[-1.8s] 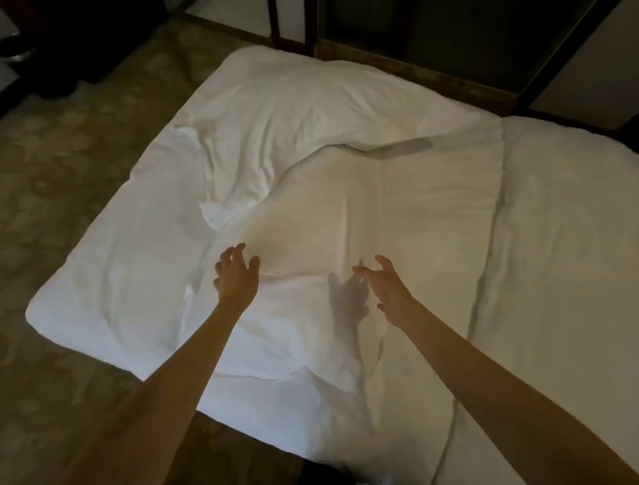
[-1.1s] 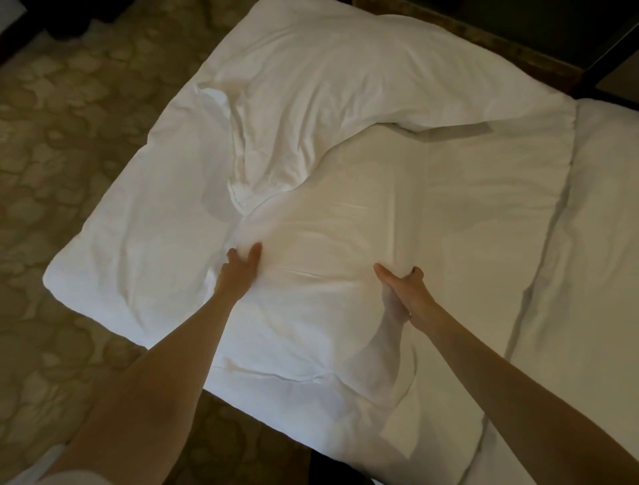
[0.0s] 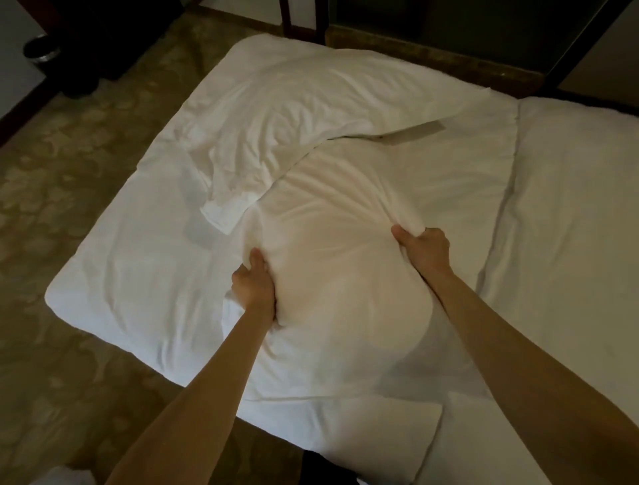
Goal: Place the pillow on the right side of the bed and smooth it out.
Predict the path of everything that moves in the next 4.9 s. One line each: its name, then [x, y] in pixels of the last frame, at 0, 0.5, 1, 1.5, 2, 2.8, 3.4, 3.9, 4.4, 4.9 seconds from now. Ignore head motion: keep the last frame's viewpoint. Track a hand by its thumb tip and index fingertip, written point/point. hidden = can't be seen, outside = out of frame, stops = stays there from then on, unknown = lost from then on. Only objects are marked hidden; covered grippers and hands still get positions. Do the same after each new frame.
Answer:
white pillow: [334, 265] [541, 361] outside outside outside outside outside outside outside outside
left hand: [254, 249]/[267, 266] [420, 324]/[420, 319] [638, 407]/[603, 411] [566, 408]/[527, 407] [578, 379]/[535, 376] outside outside outside outside outside
right hand: [392, 226]/[402, 241] outside outside outside outside outside outside outside outside outside

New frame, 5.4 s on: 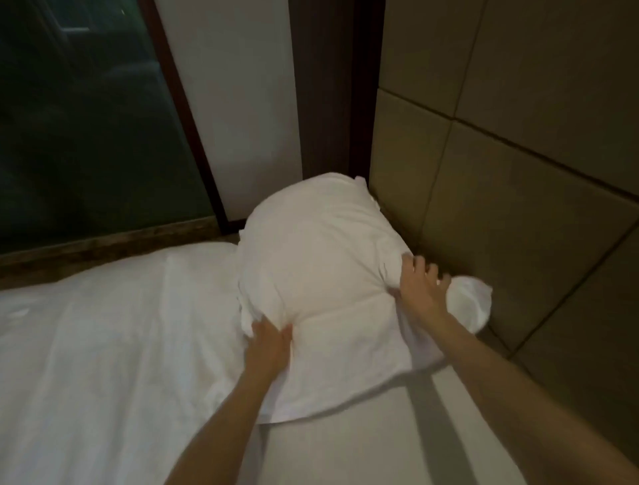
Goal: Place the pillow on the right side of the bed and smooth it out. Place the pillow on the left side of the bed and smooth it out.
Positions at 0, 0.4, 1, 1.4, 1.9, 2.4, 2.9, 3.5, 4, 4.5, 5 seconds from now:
white pillow: [329, 280] [333, 284] [340, 296] [345, 305] [342, 301] stops
left hand: [285, 322]/[259, 315] [296, 345]/[266, 334] [303, 386]/[281, 360] [286, 403]/[276, 390] [341, 330]/[335, 297] [308, 454]/[287, 409] outside unknown
right hand: [395, 288]/[408, 262] [401, 310]/[421, 287] [424, 338]/[449, 309] [438, 340]/[456, 313] [384, 322]/[382, 287] [446, 400]/[464, 372] outside unknown

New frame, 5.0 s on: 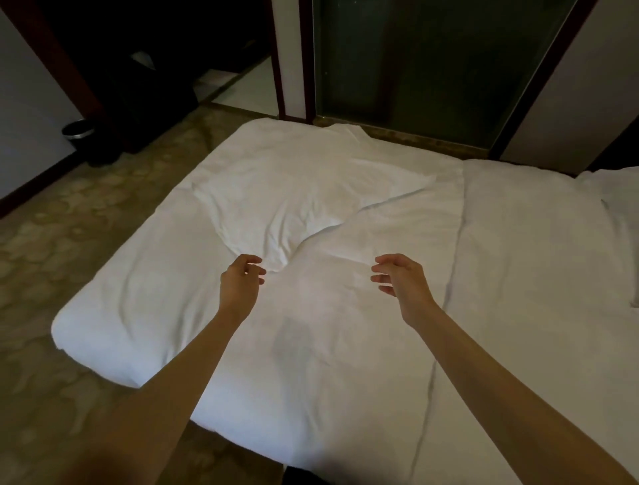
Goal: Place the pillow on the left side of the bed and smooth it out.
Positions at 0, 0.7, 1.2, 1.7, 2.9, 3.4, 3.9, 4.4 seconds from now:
white pillow: [300, 185] [300, 185] [298, 185] [298, 188] [354, 296] [353, 287] [351, 283] [361, 278]
left hand: [250, 267]/[262, 262] [235, 229]/[227, 232] [253, 223]/[253, 228] [269, 227]/[270, 235] [312, 341]/[317, 346] [282, 300]/[267, 295] [290, 298]/[286, 306] [291, 254]/[298, 271]
right hand: [379, 270]/[375, 262] [313, 239]/[323, 239] [310, 221]/[312, 236] [326, 228]/[320, 223] [433, 324]/[431, 333] [419, 325]/[418, 331] [397, 312]/[413, 326] [432, 281]/[422, 294]

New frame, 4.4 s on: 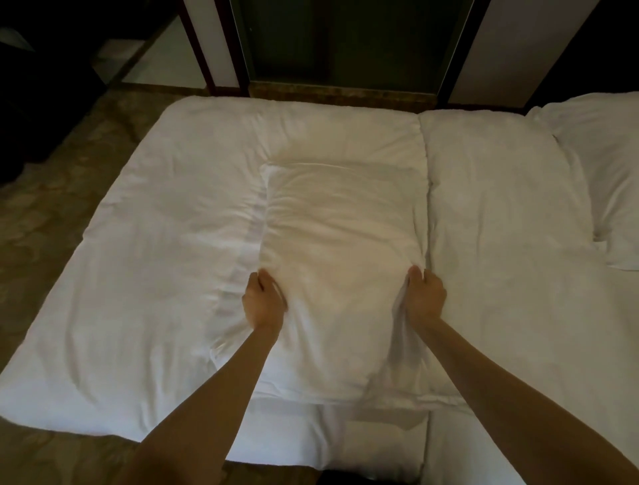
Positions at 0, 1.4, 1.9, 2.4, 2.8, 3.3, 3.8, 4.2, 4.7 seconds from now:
white pillow: [341, 280] outside outside outside outside outside outside outside outside
left hand: [258, 272]/[270, 290] outside [593, 332]/[572, 348] [571, 315]/[532, 315] [581, 301]/[529, 306] outside outside outside outside
right hand: [418, 269]/[409, 283] outside outside outside outside outside outside outside outside

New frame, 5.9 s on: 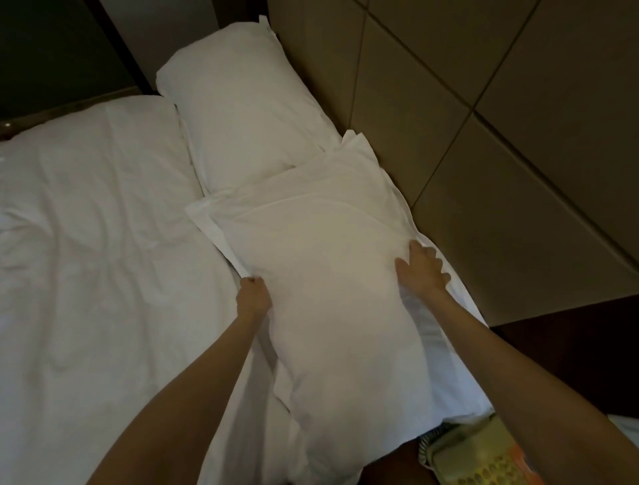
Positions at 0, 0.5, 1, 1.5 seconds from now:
left hand: [256, 277]/[255, 284] [268, 270]/[276, 284] [255, 286]/[257, 292] [305, 325]/[286, 298]
right hand: [397, 257]/[413, 244] [431, 255]/[424, 256] [412, 267]/[418, 261] [409, 305]/[425, 284]

